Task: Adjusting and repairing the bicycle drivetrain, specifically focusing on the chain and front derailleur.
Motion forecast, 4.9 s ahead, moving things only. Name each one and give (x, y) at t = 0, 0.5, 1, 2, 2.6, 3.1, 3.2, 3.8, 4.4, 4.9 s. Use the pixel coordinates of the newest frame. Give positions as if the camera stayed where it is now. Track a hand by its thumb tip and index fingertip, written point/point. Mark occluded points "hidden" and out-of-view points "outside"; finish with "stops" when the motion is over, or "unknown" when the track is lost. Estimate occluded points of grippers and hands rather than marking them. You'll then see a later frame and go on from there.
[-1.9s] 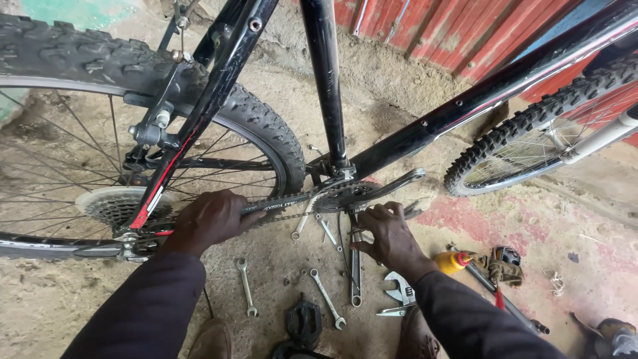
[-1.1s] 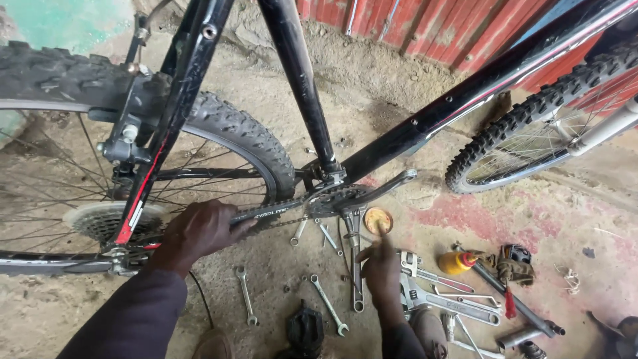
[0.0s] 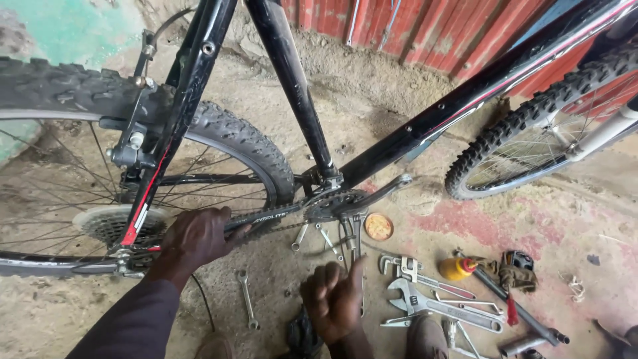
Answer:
crank puller wrench with dark flat handle: (339, 257) (325, 244) (378, 236) (342, 252) (323, 249) (323, 252) (344, 240) (351, 241) (370, 222) (329, 241)
left hand: (245, 225)/(220, 221) (231, 233)/(198, 221) (232, 235)/(200, 226) (233, 236)/(196, 228) (232, 237)/(193, 229) (230, 237)/(195, 225) stops
right hand: (372, 260)/(340, 290) (353, 241)/(357, 241) (364, 271)/(335, 305) (350, 263)/(343, 254) (345, 243)/(359, 240) (346, 247)/(326, 240) (377, 239)/(337, 230) (393, 244)/(360, 230) (400, 251)/(355, 225) (374, 245)/(338, 275)

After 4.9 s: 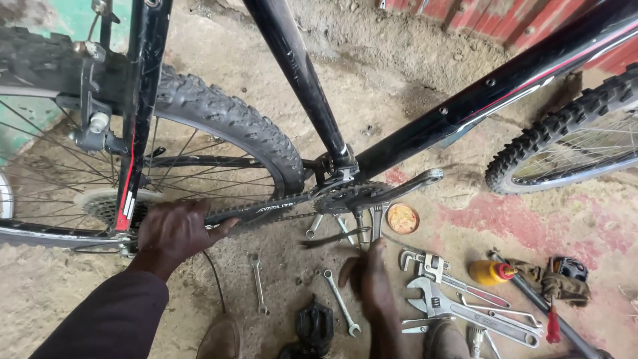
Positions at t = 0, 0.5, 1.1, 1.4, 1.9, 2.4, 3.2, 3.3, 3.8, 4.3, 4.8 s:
crank puller wrench with dark flat handle: (337, 237) (361, 239) (362, 240) (366, 240) (330, 236) (334, 242) (363, 235) (347, 234) (335, 232) (364, 235) (338, 234)
right hand: (389, 245)/(345, 276) (351, 243)/(359, 237) (341, 241)/(351, 244) (449, 286)/(401, 313) (372, 230)/(365, 231) (356, 260)/(327, 274) (352, 230)/(370, 230) (382, 232)/(354, 229) (362, 216)/(361, 231) (386, 243)/(356, 251) (373, 214)/(365, 227)

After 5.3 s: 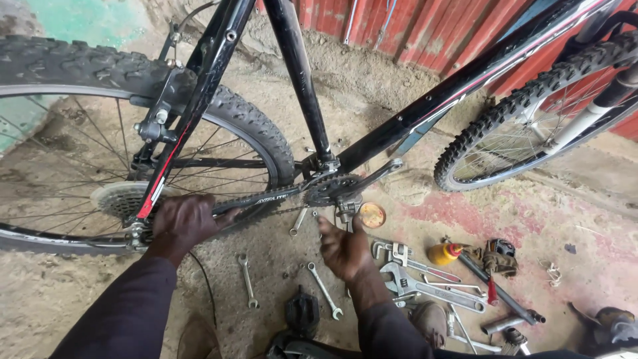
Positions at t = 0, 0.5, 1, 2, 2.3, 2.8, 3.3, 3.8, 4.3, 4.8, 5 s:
crank puller wrench with dark flat handle: (342, 219) (316, 224) (341, 223) (343, 218) (346, 219) (345, 220) (343, 223) (320, 219) (312, 209) (355, 206) (362, 202)
right hand: (356, 218)/(335, 223) (328, 210)/(349, 212) (362, 221)/(327, 227) (354, 216)/(333, 224) (326, 214)/(349, 214) (337, 220)/(338, 220) (337, 220)/(328, 236) (341, 213)/(310, 220) (340, 205)/(311, 214) (370, 190)/(368, 205) (367, 190)/(378, 200)

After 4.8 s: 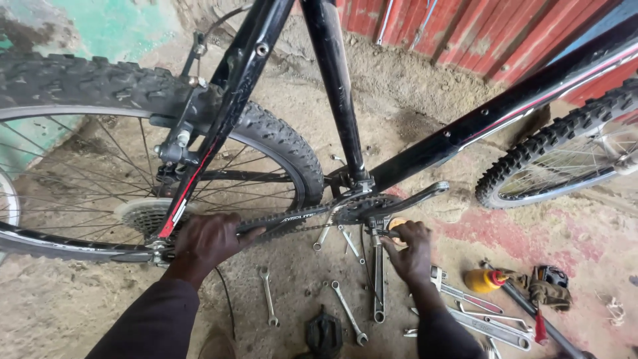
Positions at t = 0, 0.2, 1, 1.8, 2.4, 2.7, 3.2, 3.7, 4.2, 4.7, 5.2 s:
crank puller wrench with dark flat handle: (391, 233) (399, 229) (383, 237) (355, 237) (357, 236) (379, 239) (396, 225) (396, 227) (396, 225) stops
right hand: (410, 217)/(405, 232) (405, 217)/(416, 226) (377, 237)/(382, 239) (368, 239)/(342, 249) (370, 234)/(339, 241) (369, 235)/(376, 241) (392, 227)/(409, 231) (399, 232)/(402, 228) (393, 235)/(407, 225) (391, 232)/(392, 223) (391, 229)/(402, 223)

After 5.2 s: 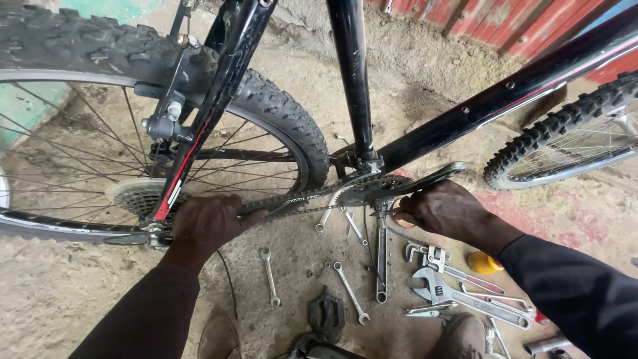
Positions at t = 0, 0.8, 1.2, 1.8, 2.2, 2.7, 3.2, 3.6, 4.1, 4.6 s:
crank puller wrench with dark flat handle: (401, 210) (402, 212) (403, 214) (400, 221) (393, 223) (392, 224) (366, 225) (354, 224) (358, 219) (361, 222)
right hand: (401, 215)/(412, 209) (395, 213)/(415, 212) (397, 218)/(418, 211) (387, 223)/(407, 220) (381, 228)/(390, 220) (391, 213)/(395, 222) (372, 226)/(349, 232) (379, 222)/(332, 207) (380, 220)/(349, 223) (383, 218)/(347, 225)

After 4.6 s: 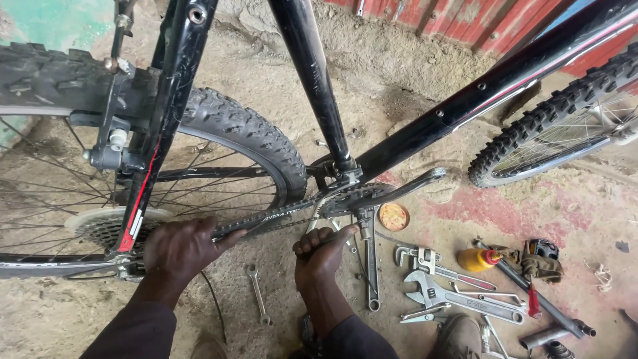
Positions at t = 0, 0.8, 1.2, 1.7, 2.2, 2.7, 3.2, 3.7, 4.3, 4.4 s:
crank puller wrench with dark flat handle: (341, 233) (355, 230) (386, 220) (385, 220) (382, 224) (382, 220) (357, 240) stops
right hand: (363, 227)/(326, 237) (356, 233)/(336, 247) (382, 226)/(390, 220) (380, 230)/(402, 231) (390, 207)/(397, 225) (388, 227)/(403, 230) (332, 232)/(334, 241) (345, 231)/(333, 236) (370, 234)/(347, 231) (380, 234)/(349, 231)

